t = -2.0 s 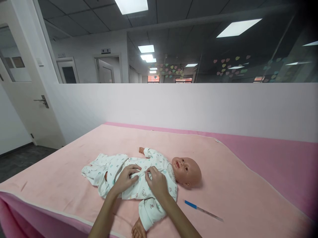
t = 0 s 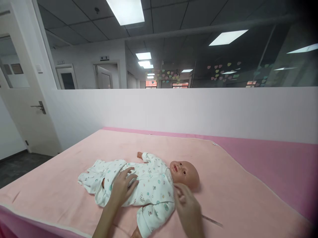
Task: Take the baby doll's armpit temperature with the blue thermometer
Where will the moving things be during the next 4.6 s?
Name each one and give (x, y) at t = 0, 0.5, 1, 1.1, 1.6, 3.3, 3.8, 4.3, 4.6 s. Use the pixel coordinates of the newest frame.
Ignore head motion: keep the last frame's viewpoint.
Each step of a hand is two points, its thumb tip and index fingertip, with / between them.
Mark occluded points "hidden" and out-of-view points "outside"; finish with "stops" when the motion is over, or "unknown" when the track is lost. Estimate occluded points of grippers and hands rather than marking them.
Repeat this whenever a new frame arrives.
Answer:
blue-capped thermometer: (205, 218) (190, 214) (173, 210) (169, 199) (219, 178) hidden (199, 213) (202, 216) (202, 216)
left hand: (135, 180)/(137, 177) (150, 199)/(155, 187) (162, 207)/(165, 208) (158, 196)/(161, 190) (146, 171)/(148, 169) unknown

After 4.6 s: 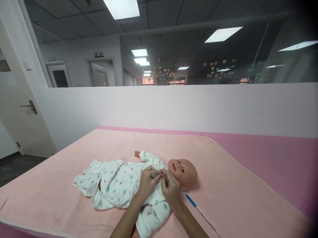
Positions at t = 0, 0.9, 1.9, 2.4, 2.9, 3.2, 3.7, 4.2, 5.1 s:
left hand: (161, 173)/(164, 173) (160, 174)/(162, 164) (147, 176)/(150, 176) (147, 178)/(151, 177) (148, 178)/(151, 179) (144, 180)/(148, 180) (133, 182)/(135, 181) (136, 183)/(139, 183) (137, 178)/(139, 176)
right hand: (165, 176)/(161, 170) (164, 175)/(161, 174) (165, 181)/(161, 182) (165, 181)/(162, 184) (165, 181)/(163, 185) (166, 182)/(164, 187) stops

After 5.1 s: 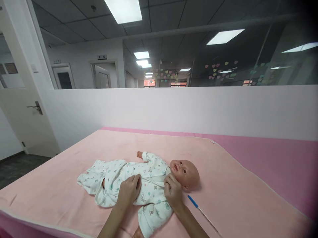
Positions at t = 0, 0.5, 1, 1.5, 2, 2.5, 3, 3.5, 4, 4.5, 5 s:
blue-capped thermometer: (203, 214) (203, 214) (203, 197) hidden hidden hidden hidden hidden hidden hidden hidden
left hand: (139, 179)/(141, 176) (133, 172)/(142, 159) (156, 169)/(158, 171) (150, 162)/(153, 161) (148, 162)/(152, 161) (148, 159)/(150, 157) (149, 157)/(152, 156) (147, 166)/(149, 164) (150, 159)/(149, 162) (153, 164)/(149, 160) (156, 170)/(150, 160)
right hand: (168, 182)/(166, 188) (207, 215)/(204, 204) (213, 203)/(211, 208) (160, 167)/(156, 169) (164, 166)/(161, 169) (159, 169)/(156, 172) (160, 171)/(156, 172) (160, 169)/(157, 171) (159, 171)/(155, 171) (171, 181)/(165, 177) (192, 162)/(188, 164)

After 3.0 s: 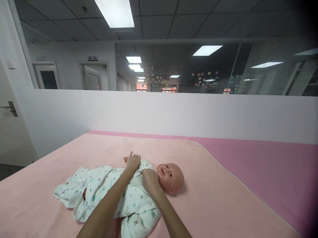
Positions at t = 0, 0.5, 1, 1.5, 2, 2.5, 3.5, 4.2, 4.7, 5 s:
left hand: (138, 161)/(141, 160) (135, 171)/(137, 168) (138, 163)/(137, 166) (141, 168)/(137, 165) (143, 174)/(138, 164) (141, 172)/(138, 164) stops
right hand: (148, 175)/(144, 176) (148, 173)/(145, 175) (147, 175)/(143, 175) (157, 184)/(152, 181) (178, 164)/(174, 167) (178, 170)/(174, 164) (178, 170)/(176, 163) (178, 170)/(174, 165) stops

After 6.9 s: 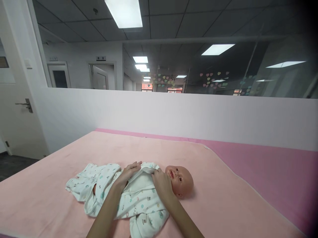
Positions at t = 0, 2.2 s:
left hand: (141, 166)/(144, 168) outside
right hand: (155, 173)/(154, 175) (153, 168)/(156, 166)

